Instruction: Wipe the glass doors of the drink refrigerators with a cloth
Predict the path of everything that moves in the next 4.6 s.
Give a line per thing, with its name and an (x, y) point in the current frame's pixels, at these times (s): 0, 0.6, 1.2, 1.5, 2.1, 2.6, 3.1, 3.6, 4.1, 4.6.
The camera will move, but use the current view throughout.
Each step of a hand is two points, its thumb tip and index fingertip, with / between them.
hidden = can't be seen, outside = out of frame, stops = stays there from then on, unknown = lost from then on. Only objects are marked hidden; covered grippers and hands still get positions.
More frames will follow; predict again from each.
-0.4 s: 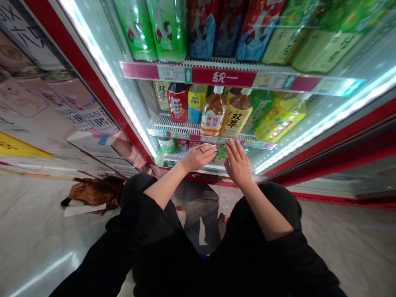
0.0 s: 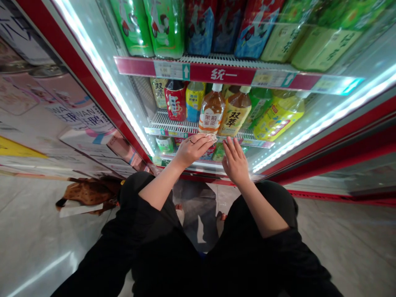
small white cloth: (211, 138) (205, 139) (194, 136) (196, 140) (196, 138) (191, 136) (192, 142) (190, 141) (185, 139) (182, 141)
left hand: (207, 146)/(214, 142) (203, 146)/(209, 144) (191, 142)/(197, 139) (194, 144)/(200, 142) (192, 142)/(199, 140) (189, 143)/(195, 141) (191, 146)/(195, 145) (188, 143)/(192, 143) (184, 144)/(189, 144) (180, 144)/(185, 144)
right hand: (227, 156)/(222, 141) (227, 156)/(222, 141) (219, 157)/(213, 142) (219, 155)/(212, 139) (213, 155)/(206, 139) (211, 155)/(205, 139) (207, 157)/(200, 144) (206, 158)/(198, 142) (205, 157)/(197, 143) (202, 157)/(196, 144)

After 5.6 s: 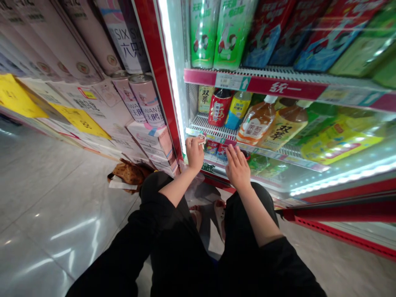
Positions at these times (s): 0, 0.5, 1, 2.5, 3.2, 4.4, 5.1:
small white cloth: (202, 140) (191, 137) (175, 133) (176, 131) (180, 141) (189, 144) (203, 146)
left hand: (196, 144)/(202, 142) (188, 141)/(192, 137) (175, 137)/(176, 132) (175, 135)/(176, 130) (180, 144)/(181, 140) (189, 146)/(190, 142) (199, 149)/(201, 145)

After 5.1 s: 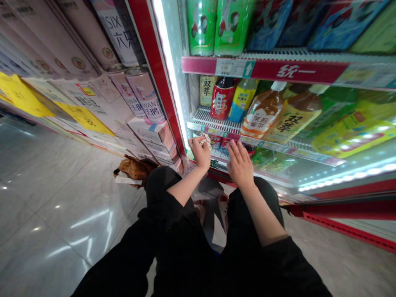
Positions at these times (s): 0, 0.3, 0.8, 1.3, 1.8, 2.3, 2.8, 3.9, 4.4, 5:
small white cloth: (204, 140) (196, 136) (203, 136) (215, 142) (223, 149) (225, 149) (224, 147) (227, 145) (231, 147) (232, 148)
left hand: (201, 143)/(203, 139) (193, 138)/(193, 134) (199, 138)/(200, 134) (211, 141)/(212, 140) (222, 150)/(224, 148) (221, 150)/(223, 149) (223, 147)/(221, 144) (207, 141)/(212, 139) (213, 140)/(218, 140) (217, 143)/(225, 144)
right hand: (232, 160)/(225, 144) (232, 161)/(227, 145) (233, 161)/(226, 145) (235, 162)/(227, 146) (236, 162)/(227, 145) (240, 162)/(232, 145) (233, 158)/(223, 146) (227, 148)/(223, 142) (226, 145)/(228, 139) (230, 150)/(226, 146)

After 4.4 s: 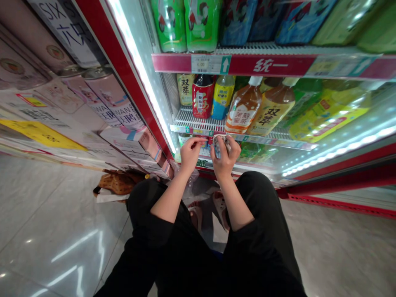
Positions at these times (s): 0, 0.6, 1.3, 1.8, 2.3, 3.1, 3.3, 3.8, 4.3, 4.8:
small white cloth: (219, 146) (220, 147) (240, 146) (236, 148) (240, 147) (264, 151) (270, 147) (276, 153) (283, 157) (287, 158)
left hand: (199, 141)/(205, 140) (204, 144)/(212, 144) (210, 142)/(216, 139) (215, 144)/(222, 140) (219, 145)/(227, 141) (227, 149)/(236, 144) (227, 149)/(237, 144) (228, 150)/(236, 145) (241, 152)/(251, 148) (249, 152)/(261, 148)
right hand: (214, 145)/(214, 139) (218, 149)/(213, 145) (239, 149)/(233, 145) (234, 151)/(228, 148) (240, 150)/(233, 147) (261, 151)/(256, 147) (266, 146)/(262, 141) (273, 153)/(268, 148) (281, 157)/(275, 153) (284, 159)/(277, 155)

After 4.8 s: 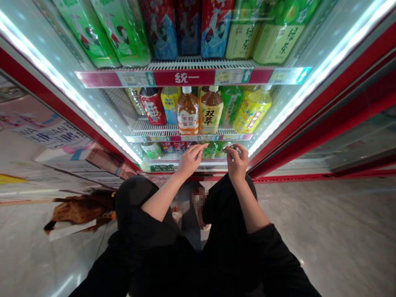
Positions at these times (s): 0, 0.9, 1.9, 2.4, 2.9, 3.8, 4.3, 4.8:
small white cloth: (231, 150) (252, 148) (260, 150) (264, 149) (266, 151) (258, 152) (225, 143) (258, 168)
left hand: (200, 151)/(209, 145) (201, 151)/(210, 145) (211, 153)/(220, 146) (212, 153)/(221, 146) (218, 155)/(228, 146) (210, 153)/(218, 143) (178, 152)/(180, 137) (261, 165)/(259, 156)
right hand: (229, 151)/(224, 149) (251, 147)/(249, 143) (258, 149)/(256, 147) (262, 150)/(260, 147) (265, 151)/(262, 149) (256, 151)/(255, 149) (223, 143)/(220, 142) (262, 171)/(267, 160)

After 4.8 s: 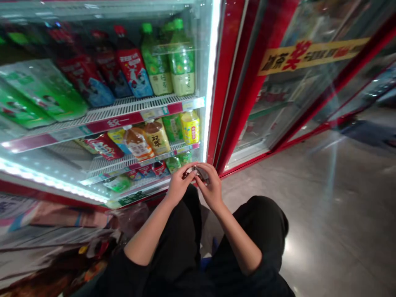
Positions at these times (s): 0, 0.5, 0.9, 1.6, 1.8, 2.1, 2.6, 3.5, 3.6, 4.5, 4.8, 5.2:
small white cloth: (195, 172) (278, 130) hidden hidden hidden hidden hidden hidden hidden hidden hidden hidden
left hand: (196, 169)/(198, 162) (280, 128)/(278, 127) unknown
right hand: (198, 174)/(195, 165) (279, 134)/(286, 122) unknown

